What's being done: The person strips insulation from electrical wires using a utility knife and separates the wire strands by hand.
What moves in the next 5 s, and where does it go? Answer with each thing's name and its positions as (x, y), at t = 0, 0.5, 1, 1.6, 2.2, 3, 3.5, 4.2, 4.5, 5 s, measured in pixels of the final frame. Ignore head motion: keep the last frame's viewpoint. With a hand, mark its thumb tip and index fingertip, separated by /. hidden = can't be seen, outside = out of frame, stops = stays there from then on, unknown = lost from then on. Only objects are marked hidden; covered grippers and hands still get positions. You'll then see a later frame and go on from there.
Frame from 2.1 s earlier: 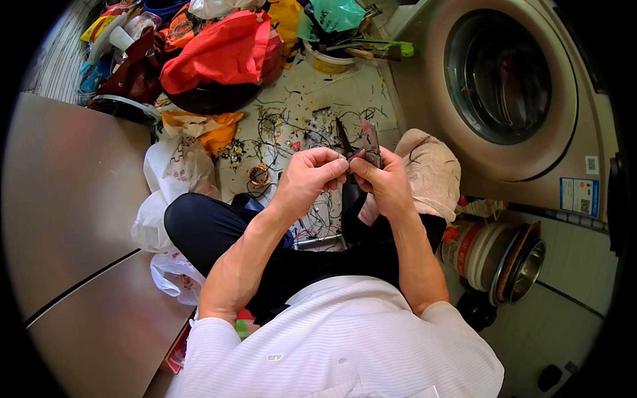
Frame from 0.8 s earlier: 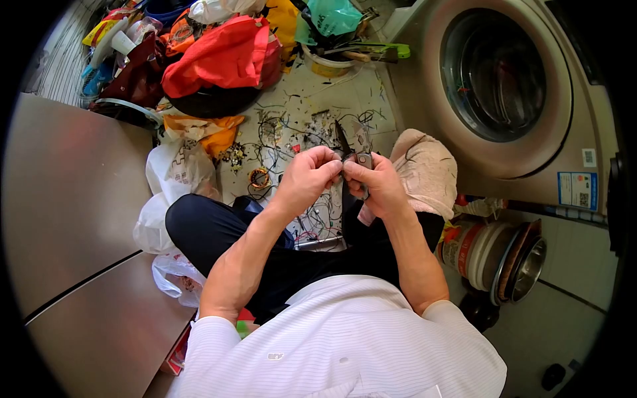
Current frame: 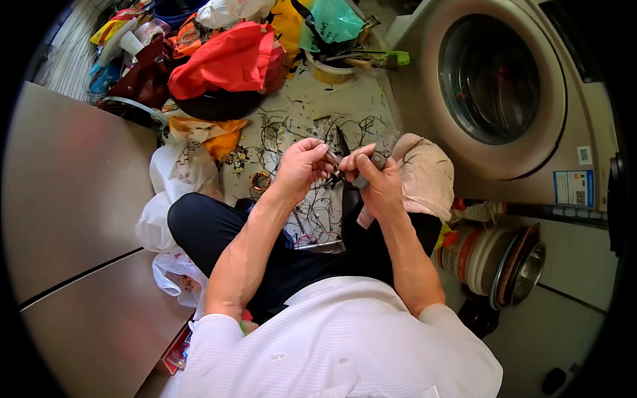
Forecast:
metal utility knife: (379, 159) (368, 163) (385, 182) (432, 244) (472, 245) (425, 133) (358, 129) (375, 140) (374, 148) (393, 152)
thin black insulated wire: (334, 159) (336, 159) (326, 159) (311, 161) (344, 161) (346, 132) (334, 147) (347, 161) (351, 165) (356, 165)
left hand: (323, 144)/(326, 148) (329, 148)/(331, 151) (309, 134)/(311, 137) (273, 116)/(276, 119) (296, 115)/(302, 116) (340, 144)/(345, 149) (331, 153)/(336, 155) (339, 156)/(344, 164) (345, 161)/(348, 169) (341, 159)/(343, 166)
right hand: (359, 155)/(357, 159) (349, 162)/(352, 167) (361, 190)/(365, 195) (408, 255)/(411, 259) (463, 243)/(462, 243) (400, 132)/(392, 131) (345, 132)/(350, 138) (355, 153)/(357, 161) (358, 161)/(360, 166) (378, 153)/(377, 162)

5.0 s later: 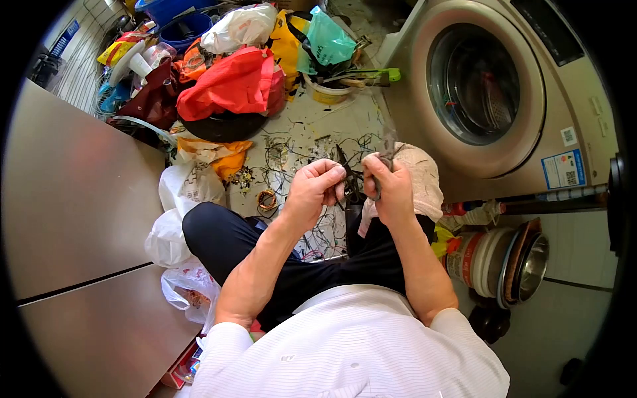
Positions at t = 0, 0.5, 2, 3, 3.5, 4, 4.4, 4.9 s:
metal utility knife: (386, 157) (374, 155) (367, 166) (385, 165) (370, 161) (368, 167) (361, 166) (347, 175)
thin black insulated wire: (353, 171) (353, 180) (342, 174) (327, 166) (332, 169) (329, 166) (330, 167) (332, 171)
left hand: (340, 167)/(342, 173) (348, 177)/(351, 183) (335, 164)/(339, 165) (301, 146)/(306, 148) (313, 150)/(320, 153) (308, 150)/(314, 150) (313, 151)/(319, 153) (326, 158)/(331, 158)
right hand: (372, 158)/(372, 167) (358, 163)/(358, 170) (350, 171)/(350, 176) (368, 172)/(373, 182) (348, 171)/(351, 172) (350, 167)/(355, 174) (347, 169)/(352, 174) (339, 182)/(343, 183)

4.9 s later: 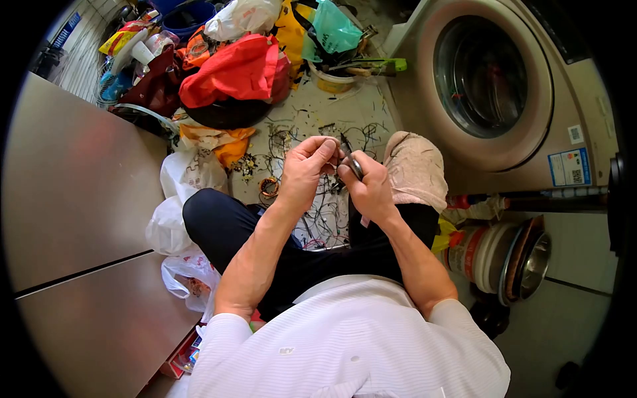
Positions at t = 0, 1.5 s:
metal utility knife: (351, 161) (407, 139)
thin black insulated wire: (336, 157) (357, 151)
left hand: (330, 144)/(336, 144) (349, 159)/(352, 158)
right hand: (343, 168)/(348, 170) (394, 144)/(397, 154)

